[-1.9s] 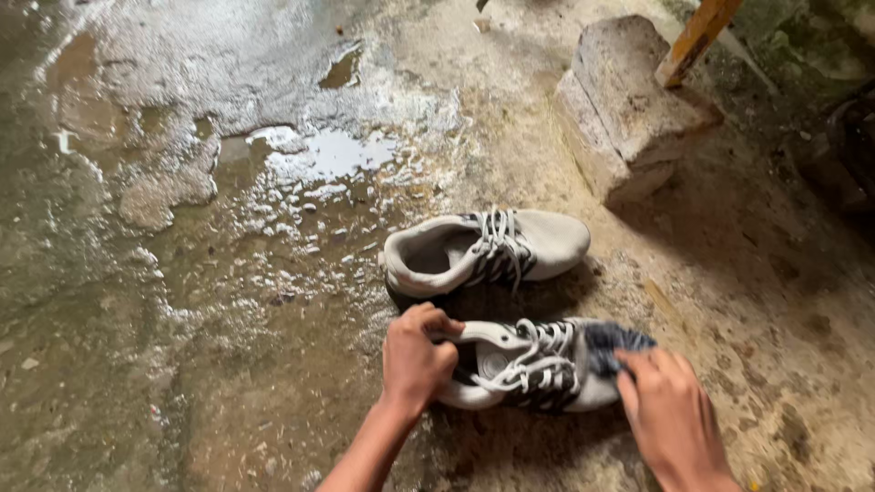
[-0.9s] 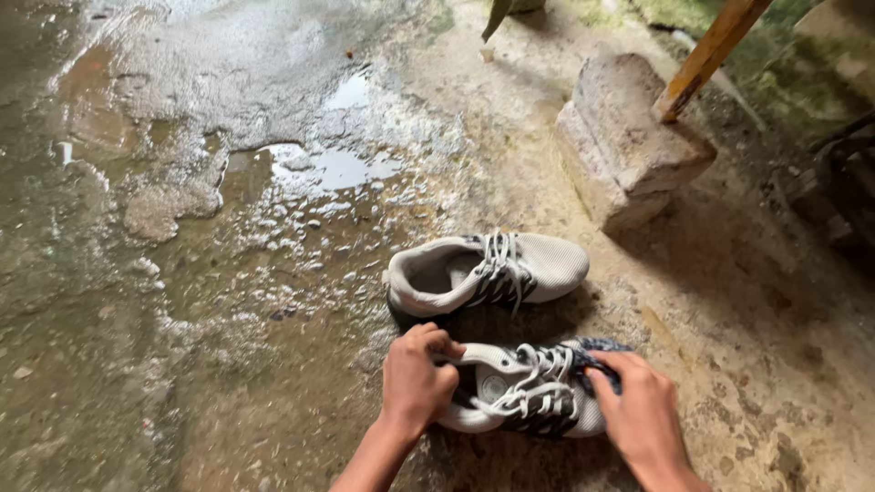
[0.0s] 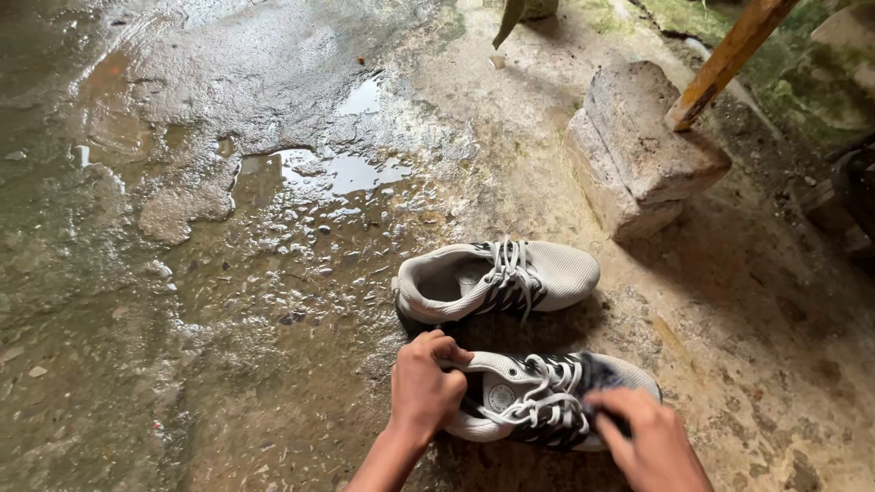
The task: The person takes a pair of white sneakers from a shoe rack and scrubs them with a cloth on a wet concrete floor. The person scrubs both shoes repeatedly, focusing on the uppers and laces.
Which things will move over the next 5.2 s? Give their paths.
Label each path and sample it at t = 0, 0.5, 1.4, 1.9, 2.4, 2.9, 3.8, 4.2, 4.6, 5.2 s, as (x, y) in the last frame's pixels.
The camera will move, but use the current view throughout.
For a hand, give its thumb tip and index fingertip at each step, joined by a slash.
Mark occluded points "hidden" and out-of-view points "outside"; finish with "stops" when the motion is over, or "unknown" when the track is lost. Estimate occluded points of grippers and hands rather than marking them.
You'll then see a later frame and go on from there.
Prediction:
dark blue-gray cloth: (602, 383) (586, 428) (592, 433) (601, 410) (640, 344) (590, 342) (596, 335) (642, 365) (624, 373) (620, 370)
left hand: (449, 372)/(462, 360) (450, 371)/(462, 361) (454, 370)/(466, 357) (453, 366)/(467, 352) (452, 369)/(463, 356) (455, 362)/(461, 356) (460, 355)/(463, 352) stops
right hand: (597, 421)/(591, 399) (582, 467)/(579, 448) (621, 477)/(602, 455) (614, 464)/(610, 436) (656, 386)/(643, 354) (600, 376)/(602, 359) (636, 391)/(607, 358) (674, 417)/(640, 382) (619, 416)/(619, 391) (611, 405)/(612, 384)

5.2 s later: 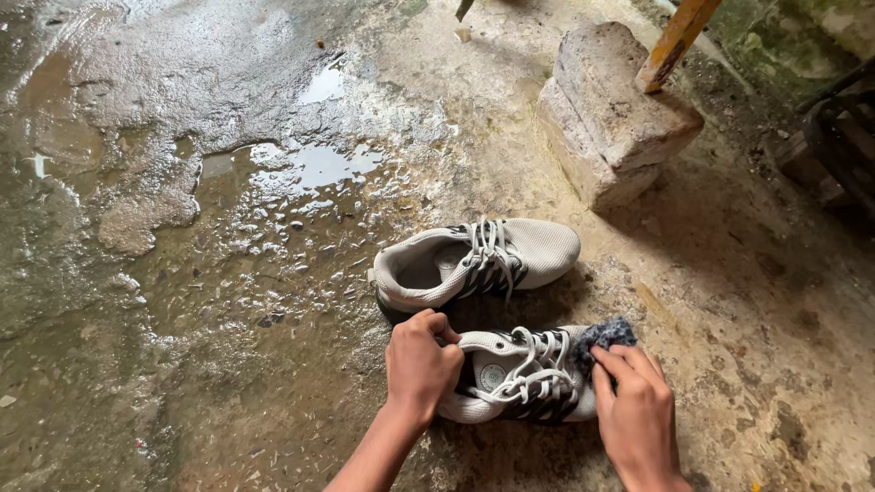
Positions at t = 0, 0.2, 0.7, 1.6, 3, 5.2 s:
white sneaker with black stripes: (476, 261) (476, 261) (476, 261) (476, 261) (476, 261) (499, 308)
dark blue-gray cloth: (604, 340) (607, 362) (601, 361) (599, 362) (477, 345) hidden
left hand: (445, 344)/(450, 344) (447, 341)/(451, 341) (447, 341)/(451, 339) (442, 347)/(447, 344) (448, 346)/(443, 338) (493, 302)/(489, 308)
right hand: (598, 376)/(598, 355) (603, 405)/(599, 380) (600, 404)/(596, 378) (597, 395)/(595, 378) (500, 390)/(492, 366) (567, 335)/(561, 331)

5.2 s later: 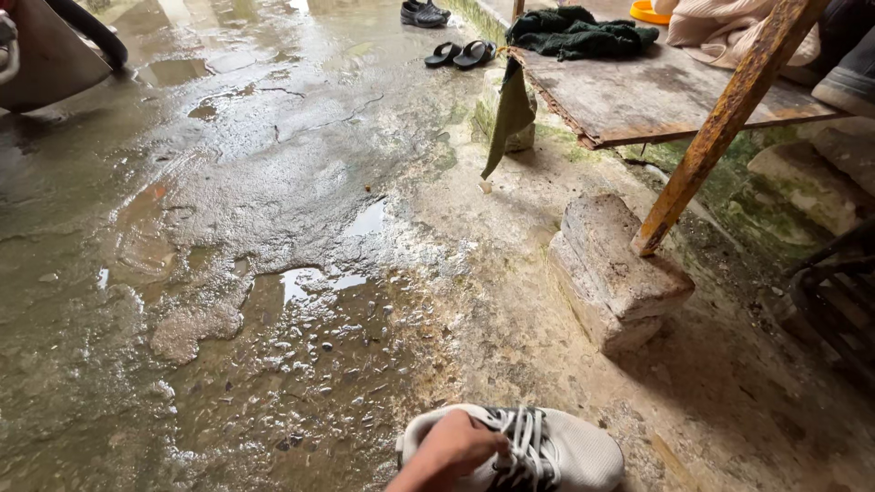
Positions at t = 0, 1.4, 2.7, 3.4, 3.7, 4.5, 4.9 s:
white sneaker with black stripes: (510, 451) (501, 454) (492, 451) (482, 450) (487, 456) (519, 452) (511, 448)
dark blue-gray cloth: hidden (576, 439) (561, 424) (567, 434) (545, 408) (547, 432) (552, 419)
left hand: (504, 443)/(500, 449) (485, 406)/(492, 447) (482, 407)/(488, 440) (477, 406)/(479, 443) (481, 411)/(485, 448) (489, 407)/(498, 445) (489, 407)/(492, 442)
right hand: (582, 483)/(576, 477) (595, 474)/(570, 453) (556, 451)/(557, 436) (569, 459)/(564, 446) (549, 439)/(543, 426) (556, 465)/(544, 444) (572, 459)/(555, 439)

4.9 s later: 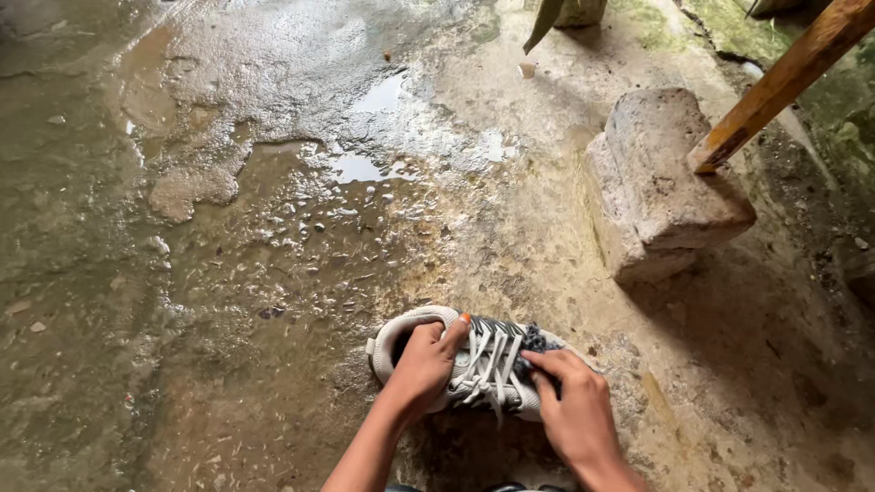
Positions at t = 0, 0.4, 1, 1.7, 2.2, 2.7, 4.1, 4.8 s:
white sneaker with black stripes: (479, 365) (473, 371) (482, 386) (470, 399) (467, 397) (466, 397) (468, 375) (463, 358)
dark blue-gray cloth: (535, 344) (529, 347) (446, 335) (481, 331) (437, 329) (438, 329) (579, 357) (476, 353)
left hand: (467, 321)/(465, 355) (463, 327)/(457, 361) (458, 363)/(460, 364) (458, 381)/(459, 370) (455, 387)/(456, 365) (457, 375)/(456, 368) (466, 422)/(420, 362) (436, 342)/(437, 328)
right hand: (546, 387)/(533, 364) (532, 380)/(525, 355) (491, 374)/(463, 347) (501, 367)/(469, 342) (468, 358)/(436, 338) (465, 343)/(443, 328) (589, 394)/(580, 368) (475, 411)/(449, 394)

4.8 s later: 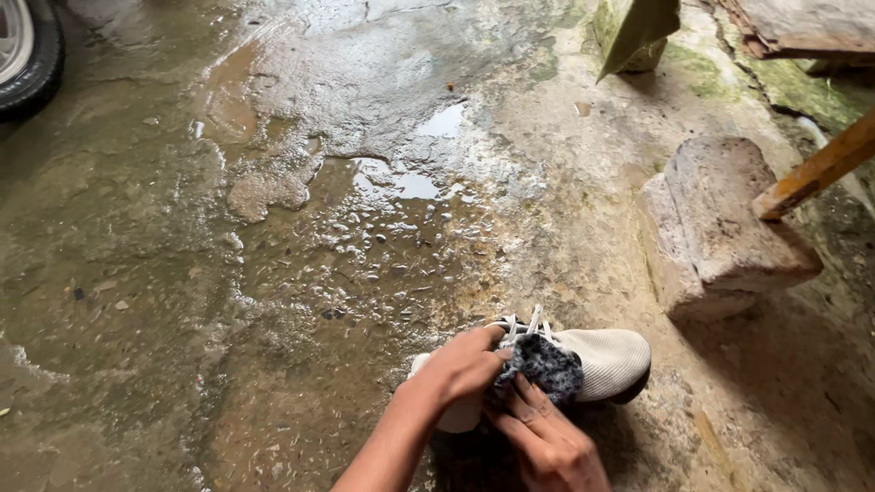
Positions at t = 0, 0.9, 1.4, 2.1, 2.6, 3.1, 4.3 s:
white sneaker with black stripes: (530, 372) (529, 370) (529, 359) (523, 357) (522, 352) (519, 355) (536, 349)
dark blue-gray cloth: (544, 368) (533, 348) (500, 387) (551, 382) (608, 342) (559, 358) (518, 397)
left hand: (507, 353)/(504, 340) (497, 334)/(498, 348) (510, 309)/(479, 360) (528, 341)/(476, 358) (528, 332)/(476, 350) (525, 333)/(478, 351) (520, 311)/(516, 323)
right hand: (540, 425)/(517, 404) (542, 400)/(516, 364) (514, 431)/(494, 412) (574, 419)/(559, 396) (617, 359)/(614, 343) (568, 395)/(555, 373) (527, 439)/(505, 427)

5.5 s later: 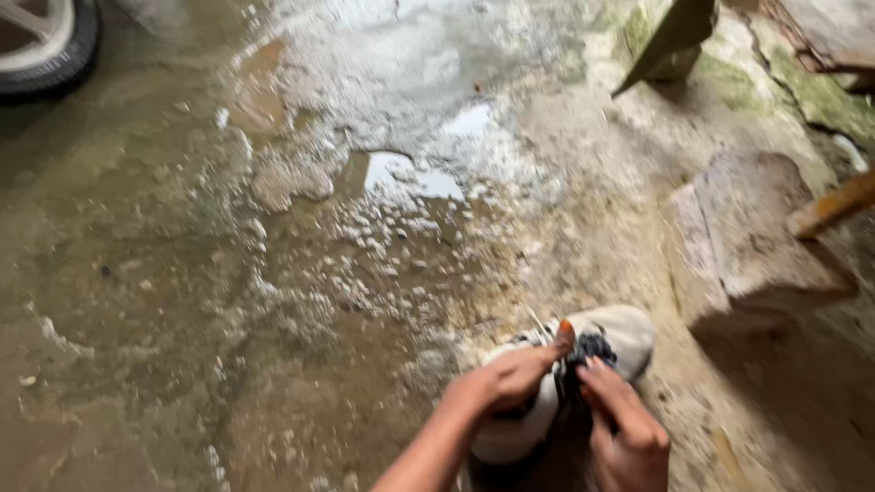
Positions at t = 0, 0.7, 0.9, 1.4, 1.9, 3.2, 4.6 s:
white sneaker with black stripes: (555, 380) (547, 398) (544, 397) (537, 399) (545, 404) stops
dark blue-gray cloth: (588, 358) (596, 371) (594, 382) (604, 379) (615, 381) (583, 353) (595, 351)
left hand: (570, 349)/(548, 374) (532, 352)/(524, 391) (532, 370)/(518, 396) (525, 380)/(515, 391) (531, 381)/(519, 388) (533, 385)/(521, 389) (530, 386)/(517, 396)
right hand: (589, 396)/(587, 365) (594, 402)/(574, 371) (617, 417)/(581, 384) (580, 402)/(573, 379) (597, 399)/(592, 381) (571, 370)/(556, 352) (595, 377)/(587, 351)

